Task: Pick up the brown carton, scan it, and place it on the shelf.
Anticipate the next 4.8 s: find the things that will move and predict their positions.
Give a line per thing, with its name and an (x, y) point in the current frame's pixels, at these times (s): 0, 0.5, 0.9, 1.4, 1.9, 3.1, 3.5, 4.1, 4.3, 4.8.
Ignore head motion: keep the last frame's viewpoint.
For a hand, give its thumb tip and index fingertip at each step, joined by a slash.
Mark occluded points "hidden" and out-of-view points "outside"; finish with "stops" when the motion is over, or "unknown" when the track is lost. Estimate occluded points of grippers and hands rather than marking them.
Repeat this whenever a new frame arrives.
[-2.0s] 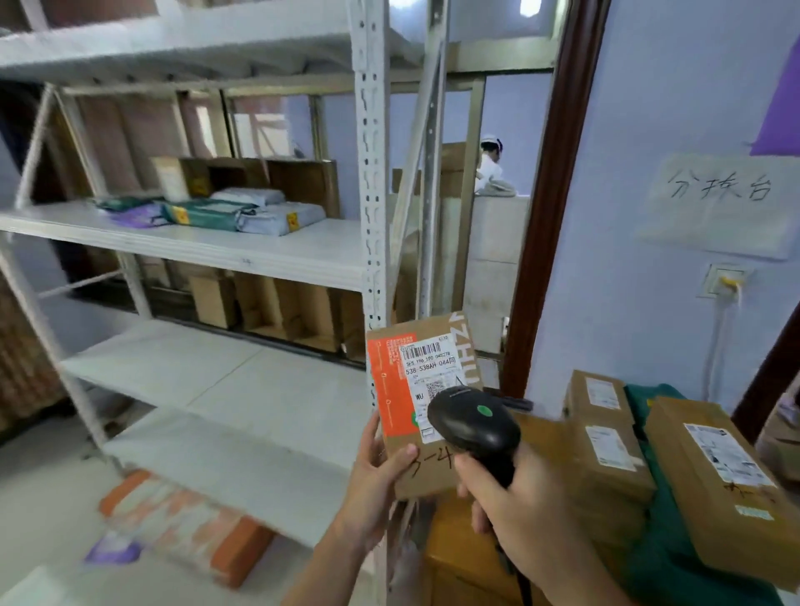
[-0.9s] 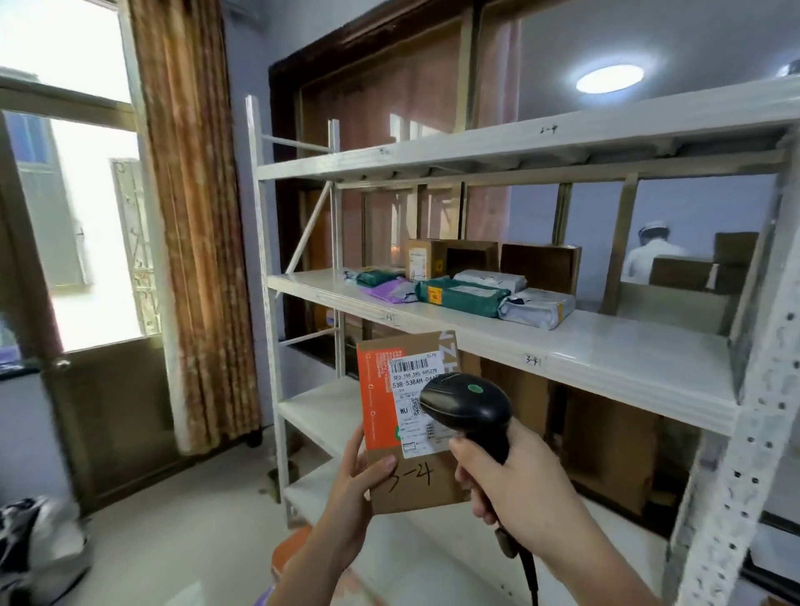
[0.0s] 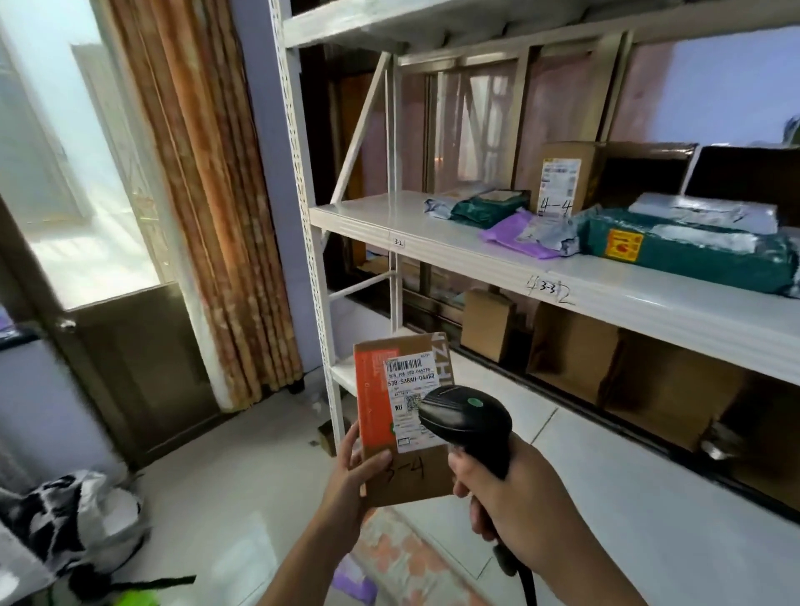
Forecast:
black handheld barcode scanner: (469, 422) (465, 341) (468, 347) (465, 347) (465, 348) (496, 349) (693, 587) hidden hidden hidden
brown carton with orange stripe: (405, 419) (431, 360) (446, 381) (452, 386) (461, 383) (464, 360) (464, 360) hidden hidden hidden
left hand: (401, 465)/(377, 420) (425, 378)/(413, 368) (440, 392)/(437, 390) (439, 386)/(429, 383) (445, 375)/(442, 396) (479, 363)/(482, 340) (652, 521)/(671, 478) outside outside unknown
right hand: (453, 452)/(459, 462) (456, 355)/(457, 361) (460, 359)/(461, 362) (455, 355)/(457, 360) (456, 356)/(456, 360) (481, 362)/(481, 364) (641, 587)/(639, 602) unknown

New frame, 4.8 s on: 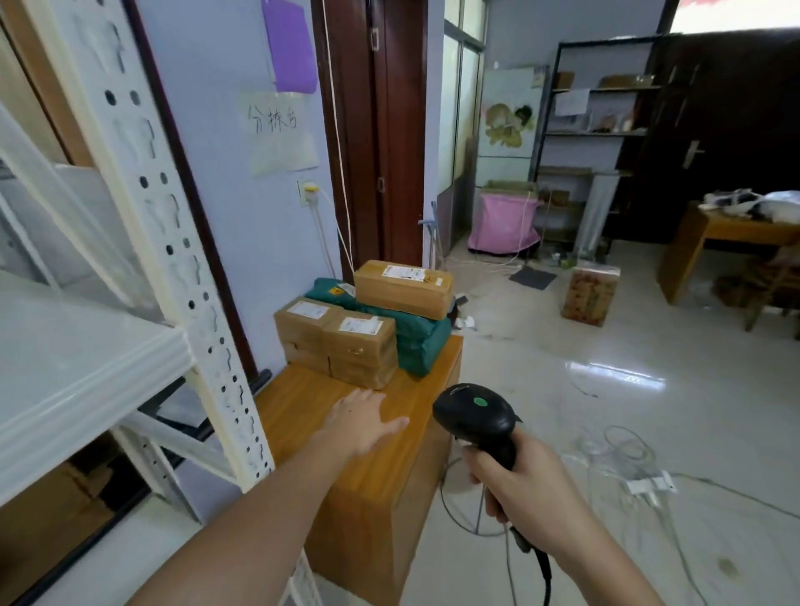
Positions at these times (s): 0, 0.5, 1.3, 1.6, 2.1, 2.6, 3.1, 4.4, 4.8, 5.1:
black handheld barcode scanner: (478, 419) (461, 293) (448, 249) (449, 257) (448, 259) (436, 266) (427, 266) (406, 279) (402, 268) (399, 260)
long brown taped carton marked 4-4: (404, 287) (404, 287) (404, 287) (404, 291) (390, 286) (368, 302) (363, 303) (351, 309) (358, 300) (369, 294)
left hand: (408, 415)/(384, 386) (422, 328)/(400, 323) (400, 271)/(387, 300) (394, 276)/(387, 301) (387, 276)/(376, 301) (373, 295)/(364, 335) (363, 304)/(326, 342) (358, 306)/(355, 330) (381, 306)/(343, 324) (394, 303)/(352, 309)
right hand: (471, 449)/(474, 453) (455, 309)/(459, 310) (447, 258)/(451, 260) (450, 267)/(451, 269) (449, 268)/(451, 272) (437, 276)/(440, 278) (428, 277)/(432, 279) (408, 289)/(411, 292) (403, 279)/(410, 283) (400, 271)/(405, 275)

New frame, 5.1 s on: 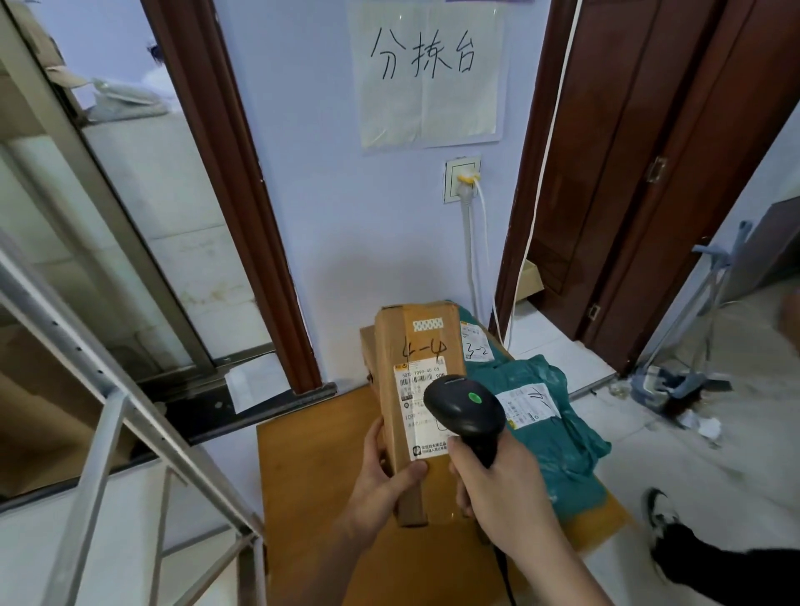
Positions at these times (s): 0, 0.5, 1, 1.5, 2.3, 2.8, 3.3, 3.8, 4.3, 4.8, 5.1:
black handheld barcode scanner: (466, 411) (471, 419) (465, 429) (446, 442) (446, 457) (538, 511) (581, 536) (512, 542) outside hidden hidden
long brown taped carton marked 4-4: (421, 410) (430, 413) (429, 423) (410, 432) (404, 442) (454, 463) (481, 479) (393, 542) outside hidden hidden
left hand: (435, 466)/(388, 414) (444, 472)/(392, 414) (438, 485)/(387, 422) (420, 500)/(365, 431) (415, 515)/(354, 441) (483, 549)/(398, 472) (512, 568)/(422, 491) outside/(345, 567) outside unknown
right hand: (451, 439)/(457, 453) (456, 449)/(460, 467) (448, 457)/(453, 476) (428, 474)/(435, 490) (427, 495)/(431, 525) (522, 561)/(528, 583) (565, 591)/(572, 602) (496, 597)/(497, 576) outside unknown

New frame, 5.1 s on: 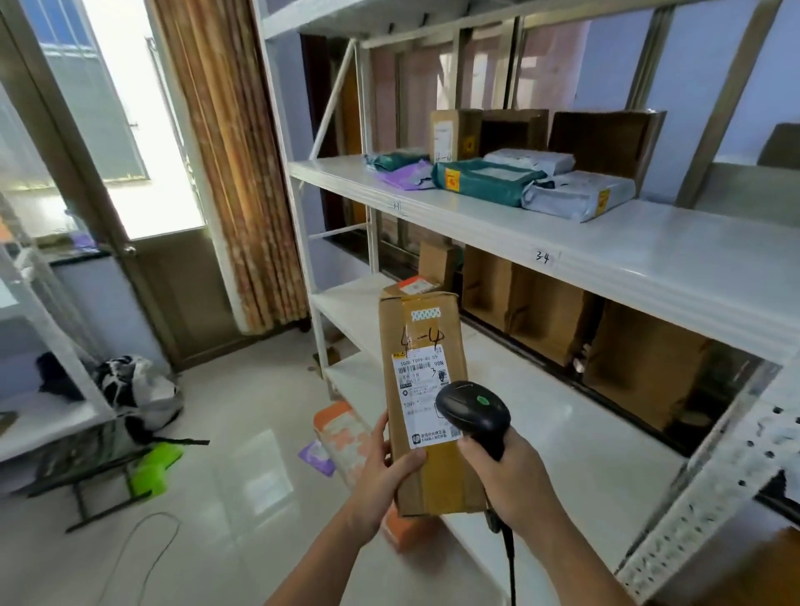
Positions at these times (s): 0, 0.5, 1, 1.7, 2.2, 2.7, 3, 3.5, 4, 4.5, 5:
black handheld barcode scanner: (475, 414) (384, 343) (365, 302) (397, 281) (402, 282) (402, 290) (402, 294) (402, 292) (397, 294) (373, 282) (332, 360)
long brown taped carton marked 4-4: (430, 402) (369, 348) (363, 312) (401, 298) (408, 304) (412, 317) (414, 320) (416, 314) stops
left hand: (433, 453)/(398, 410) (359, 370)/(343, 354) (346, 315)/(339, 316) (382, 294)/(382, 299) (392, 295)/(392, 306) (403, 302)/(398, 316) (399, 309)/(392, 315) (397, 320)/(397, 335) (396, 318)/(394, 329) (386, 310)/(399, 310) (407, 386)/(440, 389)
right hand: (460, 432)/(459, 421) (375, 357)/(379, 351) (355, 309)/(360, 308) (388, 287)/(389, 290) (393, 286)/(392, 293) (393, 295)/(392, 299) (392, 299)/(391, 303) (393, 297)/(392, 300) (388, 299)/(386, 304) (360, 287)/(362, 290) (327, 364)/(322, 362)

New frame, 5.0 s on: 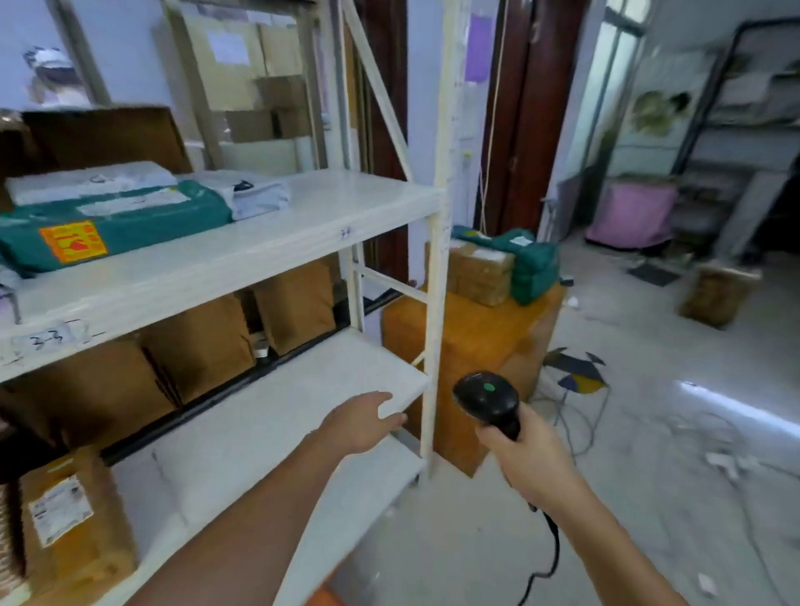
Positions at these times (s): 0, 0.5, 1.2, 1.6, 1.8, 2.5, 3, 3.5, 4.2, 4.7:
black handheld barcode scanner: (489, 401) (619, 356) (597, 278) (566, 246) (550, 240) (526, 233) (515, 235) (513, 237) (519, 244) (543, 276)
small brown carton with white label: (488, 265) (488, 265) (488, 265) (488, 265) (488, 265) (488, 264) (490, 262) (495, 259) (486, 274) (512, 308)
left hand: (404, 412)/(391, 393) (525, 369)/(506, 357) (543, 304)/(530, 300) (532, 271)/(517, 271) (521, 264)/(503, 263) (498, 257)/(485, 274) (504, 261)/(478, 269) (510, 255)/(481, 265) (505, 270)/(481, 282) (539, 301)/(515, 319)
right hand: (478, 422)/(483, 423) (610, 376)/(614, 377) (594, 289)/(595, 292) (566, 257)/(568, 255) (550, 248)/(552, 247) (528, 240)/(531, 241) (517, 243)/(519, 243) (514, 244)/(517, 245) (523, 253)/(523, 252) (556, 287)/(559, 283)

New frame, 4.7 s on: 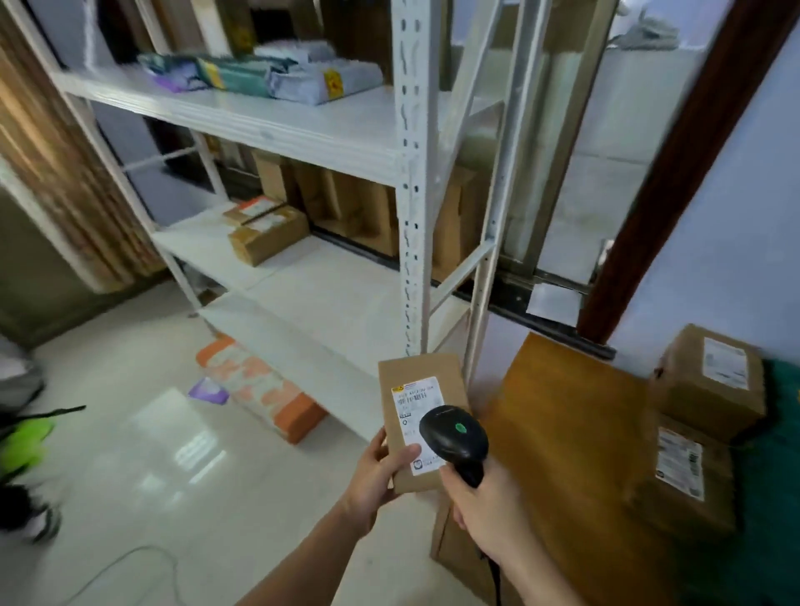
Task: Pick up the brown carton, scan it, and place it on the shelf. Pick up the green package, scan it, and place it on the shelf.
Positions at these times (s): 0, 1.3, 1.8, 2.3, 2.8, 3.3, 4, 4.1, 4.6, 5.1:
black handheld barcode scanner: (455, 437) (197, 265) (196, 230) (238, 217) (229, 221) (220, 219) (229, 227) (230, 222) (247, 232) (232, 316)
small brown carton with white label: (424, 419) (208, 301) (219, 262) (258, 252) (262, 258) (267, 257) (289, 229) (289, 229) (289, 229) hidden
left hand: (423, 452)/(407, 427) (198, 310)/(197, 312) (200, 266)/(203, 266) (239, 244)/(241, 258) (248, 251)/(248, 262) (251, 255)/(258, 271) (272, 233)/(272, 240) (272, 239)/(271, 245) (292, 270)/(320, 265) (321, 365)/(357, 371)
right hand: (442, 474)/(448, 477) (192, 283)/(191, 279) (186, 240)/(189, 240) (229, 226)/(228, 228) (219, 229)/(218, 228) (209, 226)/(207, 226) (217, 234)/(216, 235) (217, 229)/(217, 232) (233, 239)/(235, 242) (222, 319)/(219, 323)

